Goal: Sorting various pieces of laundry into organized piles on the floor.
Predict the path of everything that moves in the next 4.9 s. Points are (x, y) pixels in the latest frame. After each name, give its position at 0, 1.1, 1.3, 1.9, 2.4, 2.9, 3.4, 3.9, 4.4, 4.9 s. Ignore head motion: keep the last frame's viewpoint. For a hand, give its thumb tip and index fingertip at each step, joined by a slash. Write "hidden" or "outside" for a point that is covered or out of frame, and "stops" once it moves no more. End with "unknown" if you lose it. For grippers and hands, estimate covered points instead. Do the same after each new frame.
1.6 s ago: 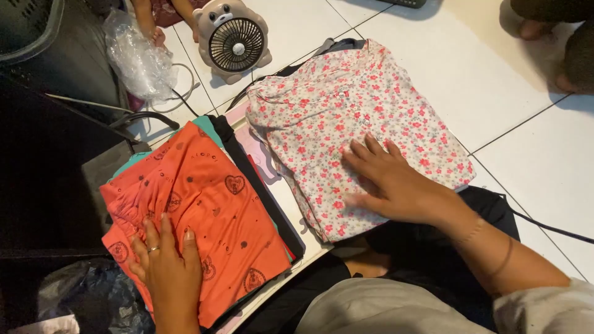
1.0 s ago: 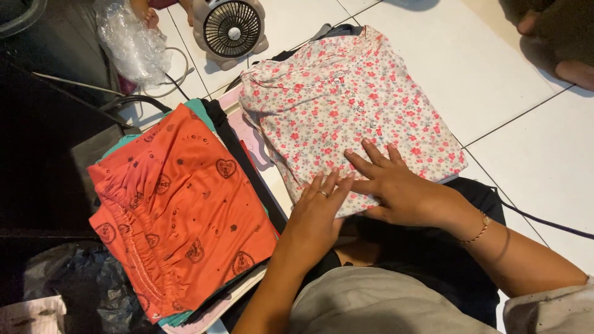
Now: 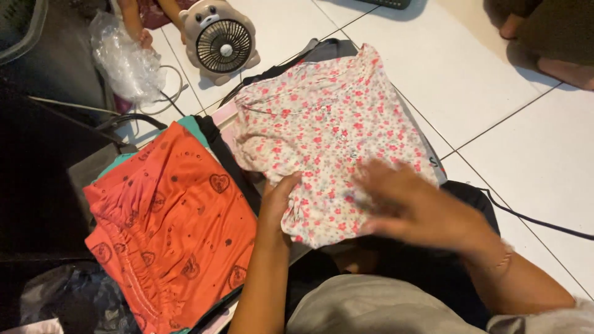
white and pink floral blouse: (334, 148) (202, 122) (188, 205) (179, 228) (178, 216) stops
light gray H.O.P.E T-shirt: (422, 148) (422, 148) (422, 148) (422, 148) (422, 148) (422, 148) (422, 148) (422, 148) (356, 108) (367, 106)
dark gray tic-tac-toe T-shirt: (329, 51) (329, 51) (329, 51) (329, 51) (329, 51) (329, 51) (329, 51) (329, 51) (316, 64) (363, 120)
left hand: (294, 178)/(295, 166) (71, 85)/(96, 73) (133, 253)/(128, 239) (134, 296)/(131, 278) (154, 240)/(131, 208) (168, 227)/(143, 210) (180, 240)/(140, 214) (346, 196)/(327, 163) (287, 160)/(282, 140) (291, 161)/(264, 145)
right hand: (368, 231)/(353, 175) (297, 61)/(294, 62) (236, 170)/(244, 152) (235, 195)/(232, 166) (158, 246)/(152, 201) (177, 232)/(181, 184) (295, 212)/(285, 162) (361, 213)/(332, 177) (409, 132)/(396, 141) (436, 115)/(401, 111)

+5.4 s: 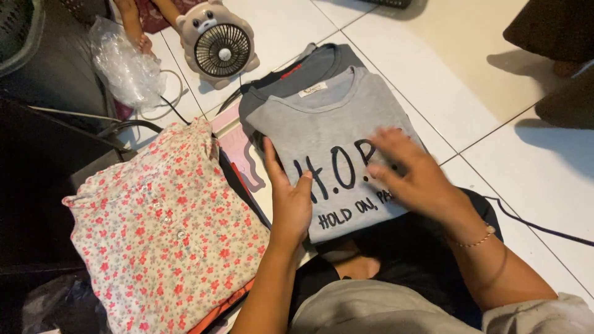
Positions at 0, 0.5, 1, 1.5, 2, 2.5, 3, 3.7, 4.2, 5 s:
light gray H.O.P.E T-shirt: (334, 156) (324, 186) (145, 230) (168, 238) (163, 240) stops
dark gray tic-tac-toe T-shirt: (302, 72) (302, 72) (302, 72) (302, 72) (302, 72) (302, 72) (302, 72) (331, 117) (342, 122) (334, 144)
left hand: (310, 173)/(265, 136) (288, 198)/(235, 128) (62, 295)/outside (117, 330)/(90, 304) (151, 273)/(121, 246) (176, 253)/(149, 232) (157, 258)/(128, 237) (298, 223)/(275, 182) (296, 186)/(272, 163) (294, 157)/(255, 146)
right hand: (367, 177)/(369, 139) (383, 162)/(373, 138) (214, 203)/(205, 141) (228, 214)/(217, 159) (162, 274)/(134, 237) (178, 264)/(186, 203) (289, 231)/(279, 173) (382, 138)/(355, 138) (393, 131)/(358, 136) (384, 151)/(391, 118)

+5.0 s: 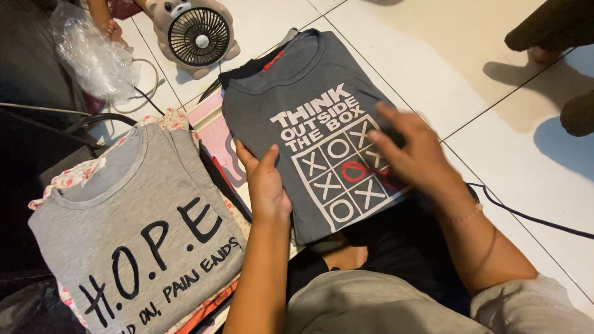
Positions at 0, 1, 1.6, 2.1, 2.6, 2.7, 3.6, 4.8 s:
dark gray tic-tac-toe T-shirt: (320, 135) (320, 140) (313, 205) (89, 162) (135, 235) (133, 236) (136, 228) (136, 228)
left hand: (280, 149)/(239, 138) (303, 157)/(220, 103) (256, 221)/(130, 110) unknown
right hand: (371, 141)/(377, 107) (421, 159)/(411, 138) (377, 186)/(353, 173) (189, 106)/(172, 105) (192, 198)/(193, 150) (195, 202)/(193, 154) (138, 227)/(118, 183) (147, 160)/(133, 131)

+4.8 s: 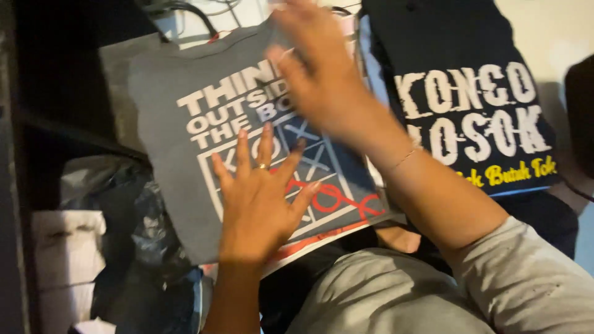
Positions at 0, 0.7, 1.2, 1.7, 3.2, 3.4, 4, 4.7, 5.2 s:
black KONCO BOSOK T-shirt: (459, 97) (459, 97) (459, 97) (459, 97) (474, 87) (429, 115) (473, 143) (234, 137) (240, 140)
left hand: (317, 183)/(299, 145) (262, 179)/(240, 146) (262, 187)/(243, 151) (259, 190)/(238, 155) (378, 154)/(400, 133) (417, 169)/(420, 166) (377, 122)/(394, 123) (184, 196)/(145, 160) (188, 188)/(165, 150)
right hand: (273, 62)/(275, 19) (247, 154)/(239, 109) (252, 157)/(244, 111) (308, 195)/(295, 146) (525, 187)/(491, 157) (493, 206)/(488, 154) outside/(545, 125) (291, 117)/(281, 104) (279, 139)/(289, 75)

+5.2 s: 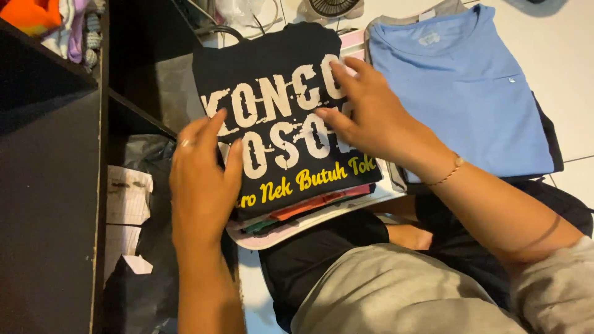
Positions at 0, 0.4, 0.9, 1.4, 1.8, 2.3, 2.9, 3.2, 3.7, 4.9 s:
light blue T-shirt: (459, 97) (459, 97) (459, 97) (459, 97) (485, 84) (453, 106) (456, 10) (287, 24) (274, 117) (287, 103)
left hand: (240, 146)/(226, 114) (263, 120)/(243, 95) (256, 119)/(234, 92) (409, 184)/(399, 130) (402, 109)/(433, 102) (448, 146)/(417, 112) outside (182, 39)/outside (218, 177)/(181, 136) (271, 113)/(244, 83)
right hand: (318, 113)/(330, 64) (274, 132)/(280, 94) (421, 192)/(420, 142) (451, 157)/(439, 161) (490, 163)/(477, 136) (518, 146)/(539, 127) (560, 12)/outside (413, 1)/outside (350, 117)/(351, 68) (311, 126)/(317, 77)

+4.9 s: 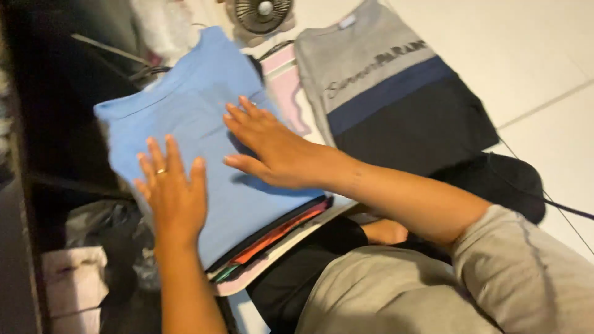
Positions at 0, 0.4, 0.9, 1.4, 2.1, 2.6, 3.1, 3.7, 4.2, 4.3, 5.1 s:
gray, navy and black Summer Paradise T-shirt: (394, 97) (394, 97) (394, 97) (402, 82) (200, 154) (183, 168) stops
left hand: (202, 161)/(169, 140) (353, 177)/(315, 130) (370, 140)/(336, 122) (349, 74)/(332, 23) (150, 196)/(120, 169) (140, 170)/(88, 133) (199, 170)/(162, 143) (184, 170)/(148, 142) (217, 198)/(195, 167) (237, 220)/(208, 182) (218, 245)/(216, 207)
right hand: (237, 166)/(232, 118) (365, 163)/(371, 121) (398, 98)/(424, 76) (451, 40)/(433, 35) (227, 96)/(225, 60) (160, 120)/(135, 78) (165, 150)/(174, 102) (158, 122)/(162, 70) (215, 178)/(203, 140) (240, 192)/(221, 156) (295, 185)/(263, 175)

